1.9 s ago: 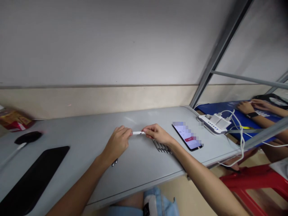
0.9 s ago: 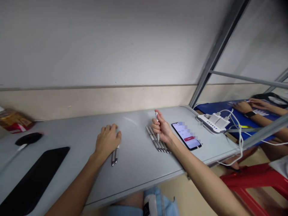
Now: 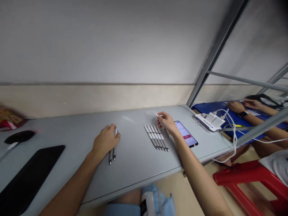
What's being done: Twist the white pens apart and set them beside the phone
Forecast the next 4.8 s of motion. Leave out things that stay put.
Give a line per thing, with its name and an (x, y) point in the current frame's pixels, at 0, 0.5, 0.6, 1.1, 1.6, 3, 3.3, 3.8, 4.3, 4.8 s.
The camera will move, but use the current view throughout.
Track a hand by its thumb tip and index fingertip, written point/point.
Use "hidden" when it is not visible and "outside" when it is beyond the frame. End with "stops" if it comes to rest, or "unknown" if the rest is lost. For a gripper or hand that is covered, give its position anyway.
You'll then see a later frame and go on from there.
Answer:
white pen with grey grip: (163, 125) (165, 137) (166, 137) (164, 143) stops
white pen with grey grip: (115, 145) (115, 145) (115, 145) (117, 144) (118, 144) (134, 129) (136, 128) (136, 129) (137, 129) (138, 127)
left hand: (118, 133)/(116, 130) (121, 132)/(118, 131) (122, 132)/(119, 131) (123, 133)/(122, 132) (123, 134)/(123, 132) (126, 132)/(129, 136) (127, 131)/(129, 135) (130, 131)/(130, 134) (132, 132)/(132, 132) (131, 131)/(132, 132)
right hand: (157, 117)/(157, 116) (160, 125)/(161, 126) (161, 125)/(160, 126) (160, 126)/(160, 127) (160, 125)/(161, 128) (143, 125)/(146, 134) (142, 129)/(142, 126) (144, 129)/(143, 127) (144, 128)/(142, 129) (148, 127)/(145, 125)

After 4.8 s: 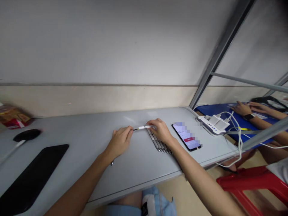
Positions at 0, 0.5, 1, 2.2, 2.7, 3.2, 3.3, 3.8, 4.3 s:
white pen with grey grip: (140, 128) (142, 126) (138, 131) (138, 131) (137, 131) (136, 133) (137, 133) (157, 127) (158, 126)
left hand: (133, 132)/(134, 133) (131, 132)/(134, 131) (134, 134)/(134, 136) (133, 133)/(134, 135) (132, 133)/(133, 136) (127, 133)/(129, 138) (127, 133)/(130, 137) (127, 130)/(127, 130) (117, 134)/(114, 133)
right hand: (150, 128)/(147, 126) (153, 124)/(150, 123) (145, 131)/(141, 129) (147, 128)/(148, 133) (145, 134)/(145, 131) (144, 130)/(148, 139) (145, 129)/(148, 138) (157, 115)/(155, 115) (158, 115)/(156, 112)

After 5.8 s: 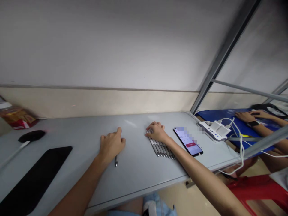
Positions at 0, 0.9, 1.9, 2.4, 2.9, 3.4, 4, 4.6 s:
white pen with grey grip: (117, 152) (117, 152) (136, 137) (139, 132) stops
left hand: (122, 138)/(121, 135) (122, 138)/(121, 135) (139, 138)/(138, 134) (136, 135)/(137, 134) (128, 135)/(131, 140) (131, 134)/(131, 139) (134, 135)/(134, 137) (134, 136)/(133, 139)
right hand: (146, 135)/(147, 132) (146, 132)/(146, 130) (143, 133)/(145, 138) (148, 126)/(150, 137) (147, 129)/(151, 137) (147, 130)/(146, 133) (148, 132)/(146, 132) (147, 134)/(145, 134)

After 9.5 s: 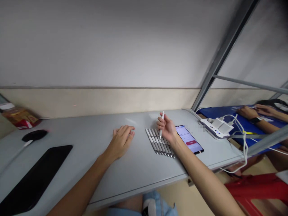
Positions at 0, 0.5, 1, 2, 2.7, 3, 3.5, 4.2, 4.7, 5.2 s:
white pen with grey grip: (162, 125) (163, 127) (162, 126) (162, 127) (147, 136) (147, 139) (148, 140) (148, 139) (148, 139) hidden
left hand: (133, 133)/(135, 131) (134, 134)/(134, 134) (128, 134)/(126, 137) (127, 135)/(126, 138) (127, 136)/(126, 139) (127, 135)/(127, 139) (127, 136)/(127, 139) (129, 137)/(129, 139) (132, 138)/(133, 139) (132, 138)/(133, 139)
right hand: (163, 114)/(162, 115) (163, 114)/(162, 112) (162, 114)/(160, 112) (161, 114)/(160, 112) (145, 127)/(142, 124) (141, 132)/(143, 129) (141, 133)/(143, 128) (157, 122)/(156, 120) (155, 129)/(159, 124) (145, 139)/(152, 128)

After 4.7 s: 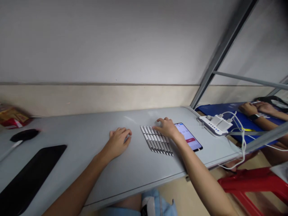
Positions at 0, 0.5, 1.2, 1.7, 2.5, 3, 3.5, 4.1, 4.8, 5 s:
bunch of white pens: (157, 139) (154, 140) (151, 135) (152, 136) (144, 131) (139, 134) (145, 139) (127, 134) (84, 129) hidden
left hand: (130, 137)/(131, 137) (129, 137)/(131, 137) (129, 136)/(131, 137) (130, 136)/(132, 137) (147, 148)/(148, 136) (148, 147)/(150, 136) (149, 146)/(150, 140) (141, 135)/(139, 134) (124, 120)/(120, 126) (129, 123)/(128, 127)
right hand: (153, 127)/(157, 121) (143, 138)/(150, 126) (151, 139)/(144, 127) (149, 130)/(148, 117) (136, 133)/(144, 113) (138, 128)/(142, 118) (142, 121)/(143, 117) (161, 110)/(160, 114) (136, 137)/(135, 138) (130, 124)/(131, 121)

